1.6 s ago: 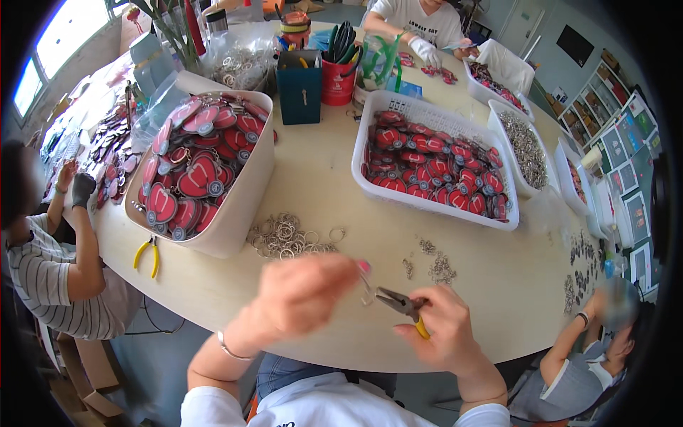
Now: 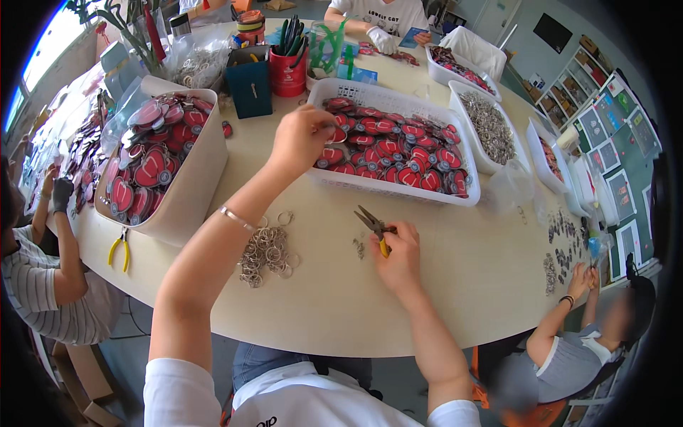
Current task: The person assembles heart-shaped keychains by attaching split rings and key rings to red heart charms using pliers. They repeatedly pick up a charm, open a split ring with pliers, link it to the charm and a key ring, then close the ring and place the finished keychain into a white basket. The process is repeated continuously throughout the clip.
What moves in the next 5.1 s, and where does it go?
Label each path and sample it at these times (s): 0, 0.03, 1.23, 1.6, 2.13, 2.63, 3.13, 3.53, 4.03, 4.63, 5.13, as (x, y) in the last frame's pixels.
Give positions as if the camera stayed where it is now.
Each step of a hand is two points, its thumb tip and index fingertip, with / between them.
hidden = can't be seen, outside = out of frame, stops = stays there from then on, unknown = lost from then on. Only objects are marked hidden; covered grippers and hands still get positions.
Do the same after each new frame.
yellow-handled pliers: (379, 230) (379, 228) (364, 226) (362, 233) (360, 239) (361, 239) (343, 230) (291, 212) (326, 209) (313, 213) (315, 214)
red heart charm: (334, 135) (332, 134) (324, 247) (322, 251) (327, 258) (326, 255) (307, 272) (302, 271) (295, 260) stops
metal key ring with chain: hidden hidden hidden hidden hidden hidden hidden hidden (310, 235) (301, 248) (303, 250)
small metal split ring: hidden hidden (340, 247) (339, 255) (336, 256) (332, 256) (313, 267) (308, 265) (303, 256) stops
left hand: (328, 136)/(333, 129) (325, 132)/(330, 124) (325, 250)/(329, 239) (326, 257)/(328, 248) (323, 262)/(327, 251) (320, 260)/(324, 250) (302, 275)/(305, 265) (298, 274)/(300, 265) (295, 266)/(295, 256) stops
right hand: (373, 244)/(378, 241) (373, 243)/(378, 240) (340, 249)/(346, 246) (342, 254)/(349, 249) (342, 258)/(348, 254) (340, 259)/(345, 256) (324, 253)/(327, 243) (300, 227)/(301, 221) (312, 237)/(318, 238) (305, 248)/(310, 249) (307, 250)/(312, 250)

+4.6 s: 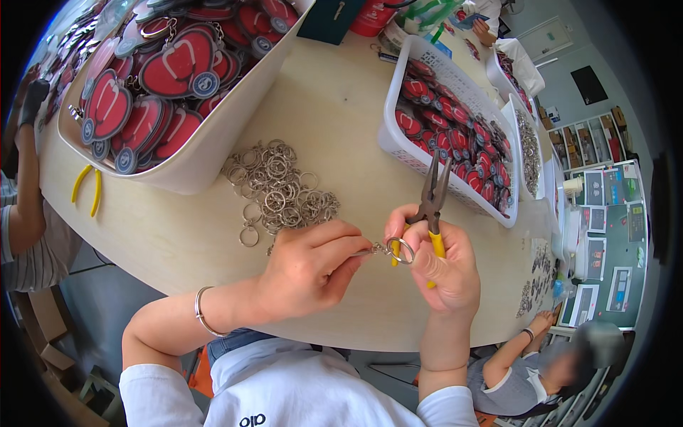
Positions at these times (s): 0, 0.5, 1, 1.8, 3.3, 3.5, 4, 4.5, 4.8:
yellow-handled pliers: (431, 211) (431, 214) (438, 216) (416, 284) (406, 314) (408, 315) (412, 321) (413, 319) (409, 307)
red heart charm: (360, 253) (360, 255) (362, 257) (359, 264) (359, 273) (358, 274) (362, 280) (363, 277) (366, 265)
small metal split ring: (375, 249) (376, 252) (378, 255) (370, 270) (362, 308) (363, 308) (367, 311) (367, 306) hidden
left hand: (358, 256)/(364, 249) (359, 258)/(365, 250) (361, 258)/(368, 250) (332, 264)/(363, 257) (345, 284)/(359, 285) (346, 287)/(359, 287) (350, 285)/(358, 295) (351, 283)/(360, 293) (358, 274)/(367, 278)
right hand: (420, 259)/(405, 251) (420, 260)/(405, 252) (428, 260)/(415, 254) (385, 311)/(417, 299) (386, 323)/(424, 323) (387, 325)/(425, 325) (402, 328)/(433, 328) (396, 333)/(432, 332) (394, 324)/(425, 325)

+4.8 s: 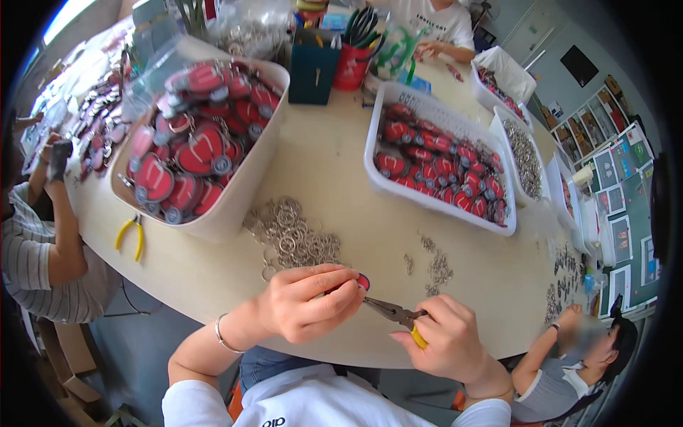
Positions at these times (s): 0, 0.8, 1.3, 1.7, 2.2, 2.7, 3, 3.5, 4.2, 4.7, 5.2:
yellow-handled pliers: (407, 319) (431, 271) (439, 257) (432, 242) (419, 222) (414, 247) (411, 249) (409, 251) (412, 250) (330, 197) (380, 226)
red heart charm: hidden hidden hidden (382, 213) (376, 254) (373, 268) (371, 271) (371, 273) (382, 276) (289, 213) (328, 233)
small metal split ring: hidden hidden hidden hidden hidden (391, 269) (391, 274) (389, 277) (388, 273) (310, 200) (344, 222)
left hand: (352, 291)/(357, 293) (324, 91)/(318, 78) (391, 141)/(399, 135) (375, 197)/(380, 188) (374, 253)/(373, 234) (382, 275)/(380, 270) (385, 278)/(381, 269) (386, 284)/(379, 276) (374, 279)/(378, 271) (307, 208)/(300, 200) (340, 231)/(336, 225)
right hand: (396, 336)/(423, 334) (417, 280)/(427, 279) (423, 266)/(431, 268) (421, 255)/(428, 255) (414, 237)/(422, 233) (394, 271)/(399, 267) (393, 273)/(397, 271) (392, 276)/(397, 274) (389, 271)/(395, 269) (329, 223)/(331, 215) (387, 242)/(388, 238)

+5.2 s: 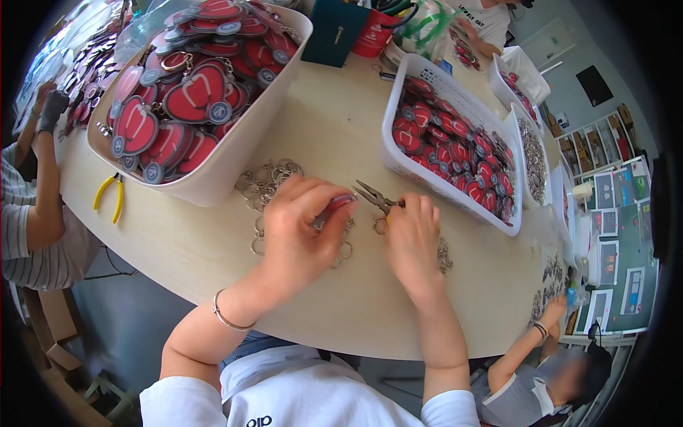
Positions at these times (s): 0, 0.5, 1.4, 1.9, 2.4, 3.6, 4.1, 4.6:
yellow-handled pliers: (385, 204) (419, 222) (385, 226) (445, 231) (458, 240) (472, 243) (428, 278) (404, 288)
red heart charm: (335, 207) (368, 244) (360, 234) (378, 254) (375, 261) (373, 262) (375, 261) (367, 260)
metal key ring with chain: (381, 225) (399, 245) (406, 246) (411, 246) (418, 255) (429, 256) (389, 257) hidden
small metal split ring: (354, 196) hidden hidden hidden (399, 262) (400, 261) (388, 261) (376, 261)
left hand: (348, 206)/(346, 198) (368, 248)/(371, 241) (363, 235)/(368, 228) (376, 259)/(382, 251) (389, 272)/(385, 264) (392, 273)/(388, 262) (357, 270)/(385, 248) (339, 270)/(377, 245)
right hand: (391, 223)/(393, 218) (410, 244)/(417, 236) (377, 252)/(389, 240) (415, 241)/(422, 243) (422, 252)/(427, 254) (432, 256)/(436, 255) (403, 291)/(428, 292) (390, 298)/(411, 302)

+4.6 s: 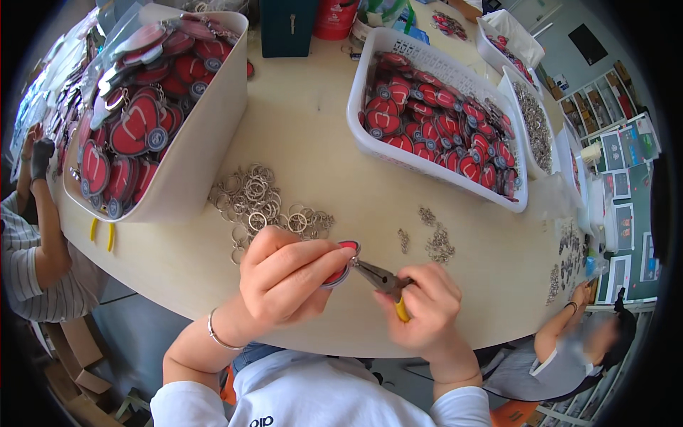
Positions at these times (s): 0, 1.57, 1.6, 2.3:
yellow-handled pliers: (393, 286) (375, 293) (375, 293) (407, 228)
red heart charm: (339, 264) (323, 278) (323, 278) hidden
small metal split ring: (354, 262) (332, 285) (332, 285) hidden
left hand: (314, 275)/(344, 247) (313, 297)/(334, 270) (313, 296)/(334, 269) (194, 118)/(199, 95)
right hand: (379, 298)/(401, 301) (377, 300)/(389, 293) (376, 299)/(389, 293) (390, 235)/(402, 236)

